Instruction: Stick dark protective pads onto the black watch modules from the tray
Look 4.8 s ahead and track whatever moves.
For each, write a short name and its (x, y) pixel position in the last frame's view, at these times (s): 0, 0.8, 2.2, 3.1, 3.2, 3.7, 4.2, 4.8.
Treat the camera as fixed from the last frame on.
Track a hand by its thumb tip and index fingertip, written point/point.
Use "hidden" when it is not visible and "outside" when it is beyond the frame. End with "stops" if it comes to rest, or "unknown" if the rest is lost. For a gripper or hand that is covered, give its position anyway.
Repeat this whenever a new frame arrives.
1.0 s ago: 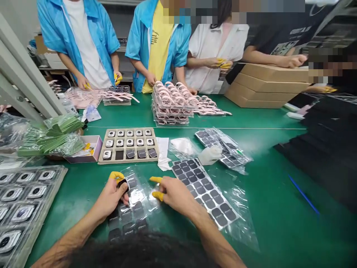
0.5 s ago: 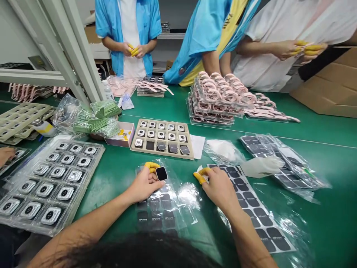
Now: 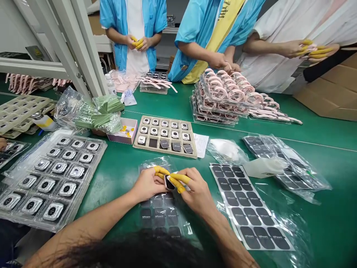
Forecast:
black watch module: (169, 182) (169, 180) (166, 165) (171, 177) (171, 176) (171, 177) (173, 180) (173, 180)
small white wiping cloth: (175, 181) (179, 179) (195, 160) stops
left hand: (176, 196)/(168, 176) (175, 197)/(172, 176) (169, 175)/(164, 160) (176, 191)/(172, 172) (176, 191)/(172, 172) (175, 189)/(173, 172) (175, 191)/(174, 175) (175, 191)/(173, 179)

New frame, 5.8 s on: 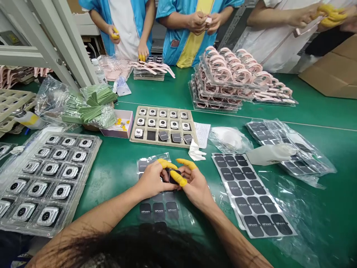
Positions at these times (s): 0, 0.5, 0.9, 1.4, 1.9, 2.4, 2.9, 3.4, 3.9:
black watch module: (172, 176) (151, 137) stops
black watch module: (138, 133) (138, 133) (138, 133) (141, 130) (167, 187) (162, 170) (166, 173) stops
clear sheet of dark pads: (158, 199) (158, 199) (157, 192) (158, 196) stops
small white wiping cloth: (196, 152) (196, 152) (196, 152) (196, 152) (196, 152) (196, 152) (172, 174) (172, 177) (180, 164)
dark protective pad: (172, 176) (151, 137) stops
left hand: (179, 187)/(173, 174) (167, 175)/(163, 174) (134, 134)/(136, 132) (146, 134)/(146, 136) (181, 191)/(173, 189) (174, 168)/(164, 163) (174, 186)/(170, 168) stops
right hand: (176, 172)/(179, 162) (149, 131)/(153, 133) (170, 161)/(168, 163) (181, 164)/(175, 161) (172, 187)/(168, 186) (192, 166)/(190, 162) (175, 178)/(171, 177) (171, 174)/(164, 174) (175, 166)/(171, 167)

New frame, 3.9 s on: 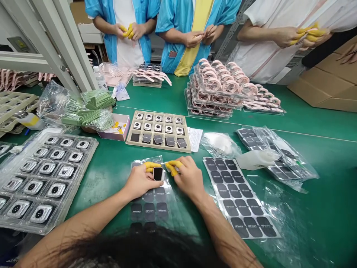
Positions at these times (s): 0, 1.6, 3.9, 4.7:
black watch module: (158, 174) (157, 171) (160, 178) (132, 137)
small white wiping cloth: (172, 167) (199, 160) stops
dark protective pad: hidden hidden (160, 178) (132, 137)
left hand: (163, 186)/(161, 170) (163, 182)/(159, 167) (164, 188)/(161, 172) (136, 136)/(131, 120)

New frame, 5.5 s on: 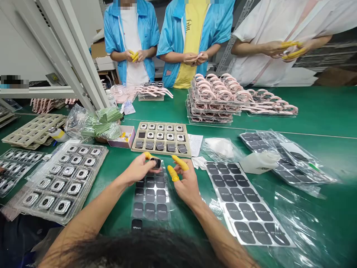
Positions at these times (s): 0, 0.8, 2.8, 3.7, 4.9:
black watch module: (155, 163) (159, 177) (162, 172) (163, 175) (162, 177)
dark protective pad: (137, 225) (137, 225) (137, 225) (154, 201) (162, 176)
left hand: (157, 157)/(156, 158) (166, 173)/(161, 172) (167, 183)/(162, 169) (166, 187)/(165, 170) (166, 187)/(166, 172)

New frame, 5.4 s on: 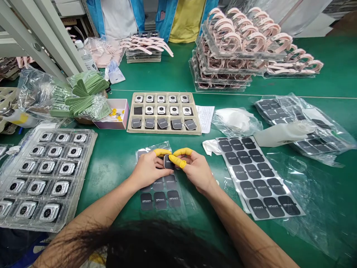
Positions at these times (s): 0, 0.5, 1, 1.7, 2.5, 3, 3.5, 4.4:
black watch module: (169, 162) (168, 162) (137, 107) (137, 109) stops
black watch module: (150, 110) (150, 110) (150, 110) (150, 110) (162, 168) (159, 160) (163, 164) (162, 164)
clear sheet of dark pads: (158, 182) (158, 182) (147, 169) (150, 174) (150, 178) stops
small white wiping cloth: (211, 147) (211, 147) (211, 147) (211, 147) (211, 147) (210, 146) (169, 168) (180, 164)
dark protective pad: (170, 162) (168, 162) (137, 107) (136, 109) stops
left hand: (174, 175)/(171, 156) (175, 174)/(169, 156) (148, 119)/(138, 105) (145, 114)/(152, 112) (179, 173)/(165, 159) (172, 174)/(161, 155) (168, 179)/(164, 160) (168, 177)/(163, 158)
right hand: (171, 156)/(174, 155) (170, 157)/(173, 147) (162, 165)/(159, 163) (160, 195)/(156, 184) (178, 172)/(168, 176) (209, 149)/(208, 143) (163, 162)/(159, 164) (165, 158)/(163, 160)

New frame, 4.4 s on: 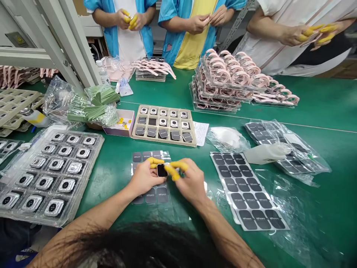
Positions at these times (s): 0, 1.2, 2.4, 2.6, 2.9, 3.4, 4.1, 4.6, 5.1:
black watch module: (162, 170) (152, 156) (150, 155) (151, 155) (151, 155) (167, 174) stops
small white wiping cloth: (178, 171) (184, 153) stops
dark protective pad: (162, 198) (162, 198) (159, 184) (160, 185) (159, 183) (171, 171) (169, 171) (168, 169) (171, 169)
left hand: (167, 182)/(163, 165) (161, 163)/(153, 153) (160, 160)/(152, 151) (160, 160)/(152, 151) (161, 162)/(153, 152) (170, 185)/(169, 169) (170, 184)/(170, 170) (166, 185)/(168, 169) (169, 186)/(167, 169)
right hand: (166, 164)/(164, 166) (168, 177)/(162, 178) (162, 184)/(161, 173) (162, 183)/(162, 174) (168, 185)/(170, 188) (169, 170)/(173, 171) (167, 169)/(172, 171) (164, 172)/(171, 163) (166, 171)/(171, 159)

